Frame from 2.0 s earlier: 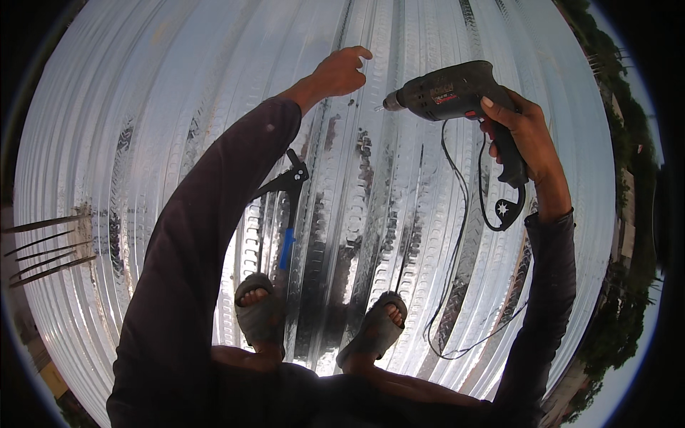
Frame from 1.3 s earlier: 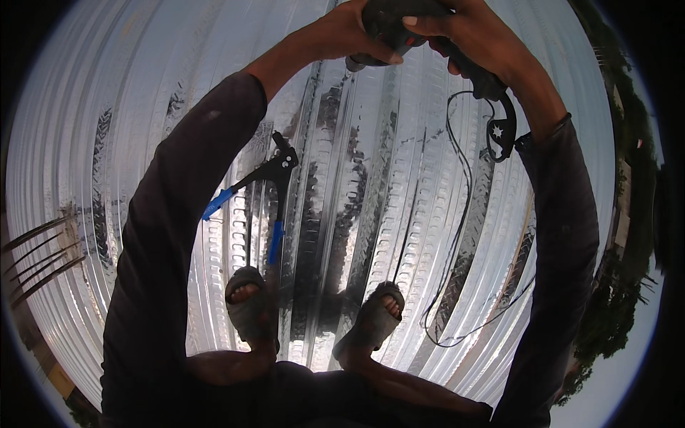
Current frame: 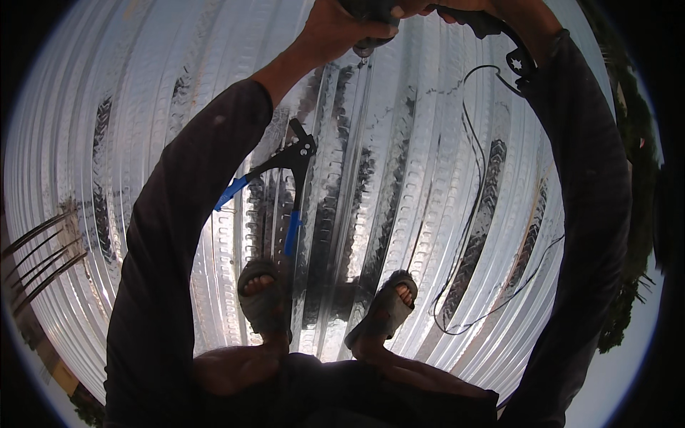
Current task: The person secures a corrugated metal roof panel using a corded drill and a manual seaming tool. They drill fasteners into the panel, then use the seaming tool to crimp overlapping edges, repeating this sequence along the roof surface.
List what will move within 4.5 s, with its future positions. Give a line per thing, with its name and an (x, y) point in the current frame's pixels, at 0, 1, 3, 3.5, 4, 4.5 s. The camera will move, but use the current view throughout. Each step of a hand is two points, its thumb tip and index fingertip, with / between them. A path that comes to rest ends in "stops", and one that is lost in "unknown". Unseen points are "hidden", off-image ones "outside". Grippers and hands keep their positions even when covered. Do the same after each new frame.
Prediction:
dark corded power drill: (380, 13) (546, 199) (519, 210) (516, 204) (528, 178) outside
left hand: (395, 23)/outside (353, 63)/(356, 57) (355, 78)/(350, 74) (353, 71)/(350, 67) (365, 39)/(356, 46) outside/(391, 2)
right hand: (405, 12)/outside (580, 244)/(587, 215) (538, 254)/(552, 219) (534, 249)/(547, 214) (549, 228)/(567, 187) outside

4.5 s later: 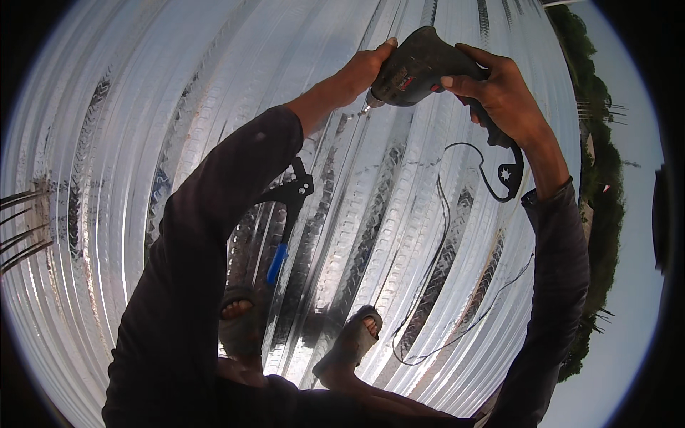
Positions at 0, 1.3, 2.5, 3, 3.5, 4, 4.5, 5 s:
dark corded power drill: (420, 68) (383, 64) (395, 58) (382, 57) (397, 63) (516, 222) (532, 305) (525, 285)
left hand: (395, 44)/(406, 63) (358, 48)/(374, 54) (392, 29)/(400, 31) (386, 30)/(388, 25) (402, 39)/(401, 28) (361, 113)/(361, 111) (346, 114)/(344, 114) (349, 110)/(342, 108)
right hand: (445, 83)/(450, 57) (396, 80)/(395, 34) (425, 60)/(416, 30) (417, 51)/(398, 22) (431, 67)/(423, 30) (534, 290)/(557, 251) (514, 339)/(537, 310) (514, 335)/(530, 315)

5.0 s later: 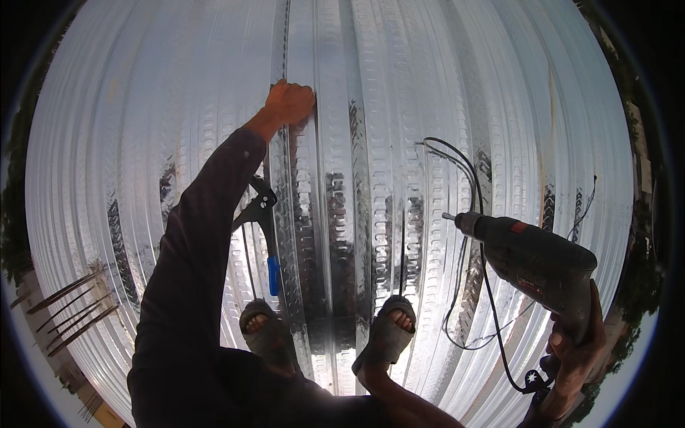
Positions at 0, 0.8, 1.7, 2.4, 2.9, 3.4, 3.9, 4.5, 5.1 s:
dark corded power drill: (535, 264) (525, 292) (510, 276) (427, 283) (431, 267) (396, 281) stops
small clear plastic bag of rivets: hidden hidden hidden (233, 185) (238, 166) (246, 181) (238, 183) (246, 181) (247, 180)
left hand: (306, 101)/(301, 103) (305, 103)/(301, 103) (313, 104)/(303, 106) (213, 165)/(210, 165) (237, 169)/(227, 153) (226, 172)/(231, 166) (227, 177)/(227, 166) (235, 170)/(233, 169) (238, 167)/(229, 161)
right hand: (554, 329)/(588, 283) (534, 326)/(564, 275) (521, 321)/(552, 273) (460, 299)/(457, 288) (439, 297)/(443, 295) (451, 268)/(459, 263) (249, 195)/(244, 188) (247, 188)/(250, 181) (299, 98)/(300, 96)

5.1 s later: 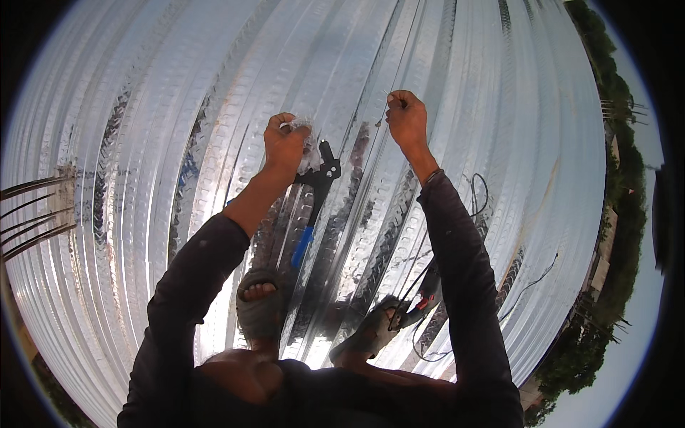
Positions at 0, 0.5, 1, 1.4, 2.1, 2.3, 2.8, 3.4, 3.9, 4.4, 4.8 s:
blue-handled hand riveter: (319, 182) (319, 182) (319, 182) (319, 182) (319, 182) (319, 189) (422, 122) (416, 117) stops
left hand: (310, 129)/(296, 119) (312, 142)/(304, 127) (301, 137)/(291, 124) (297, 157)/(293, 147) (278, 186)/(263, 162) (284, 204)/(267, 174) (391, 114)/(387, 107) (395, 105)/(395, 106) (394, 104)/(393, 106) (397, 104)/(397, 104) (397, 103)/(398, 102)
right hand: (391, 99)/(389, 97) (405, 101)/(402, 92) (389, 106)/(394, 88) (369, 131)/(375, 126) (312, 206)/(320, 197) (321, 199)/(328, 192) (420, 117)/(424, 129) (412, 113)/(423, 126) stops

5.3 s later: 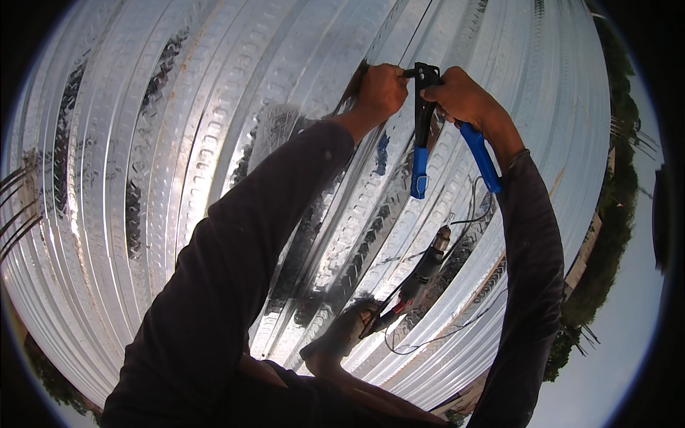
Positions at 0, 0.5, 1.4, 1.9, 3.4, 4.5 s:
blue-handled hand riveter: (427, 97) (416, 103) (400, 105) (408, 99) (402, 105) (422, 236)
left hand: (406, 80)/(405, 77) (395, 135)/(396, 162) (377, 140)/(389, 151) (381, 133)/(387, 156) (397, 160)/(398, 166) (388, 302)/(383, 302)
right hand: (425, 93)/(436, 106) (409, 88)/(422, 100) (370, 113)/(396, 121) (412, 96)/(428, 108) (374, 114)/(383, 131) (429, 298)/(429, 294)

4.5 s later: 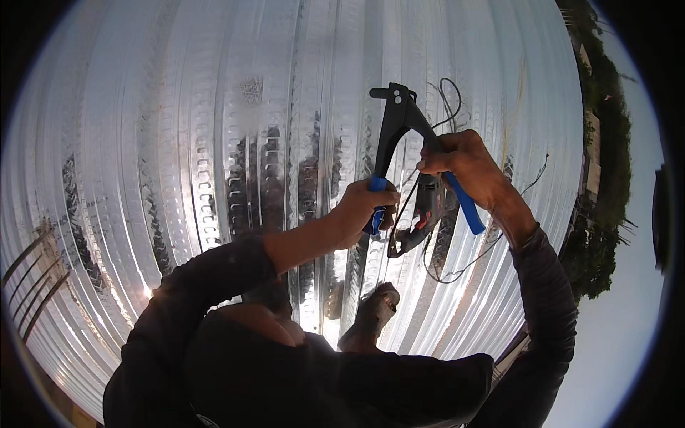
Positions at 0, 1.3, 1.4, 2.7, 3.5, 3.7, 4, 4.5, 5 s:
dark corded power drill: (430, 201) (430, 201) (430, 201) (460, 364) (457, 369) (443, 375) (412, 394) (344, 406) (333, 401)
blue-handled hand riveter: (400, 123) (166, 281) (170, 265) (208, 257) stops
small clear plastic bag of rivets: (252, 91) hidden hidden (249, 106) (259, 256) (259, 256) (259, 256) hidden hidden
left hand: (398, 193)/(395, 199) (184, 296)/(187, 302) (187, 286)/(188, 292) (246, 102)/(236, 101) (246, 284)/(239, 277) (266, 324)/(258, 316) (300, 344)/(298, 341) (328, 360)/(327, 358) (314, 363)/(315, 359)
right hand: (425, 160)/(428, 164) (422, 172)/(431, 158) (443, 187)/(451, 178) (465, 384)/(459, 379) (467, 371)/(466, 358) (454, 374)/(456, 359) (423, 382)/(425, 370) (371, 390)/(373, 381) (365, 386)/(367, 377)

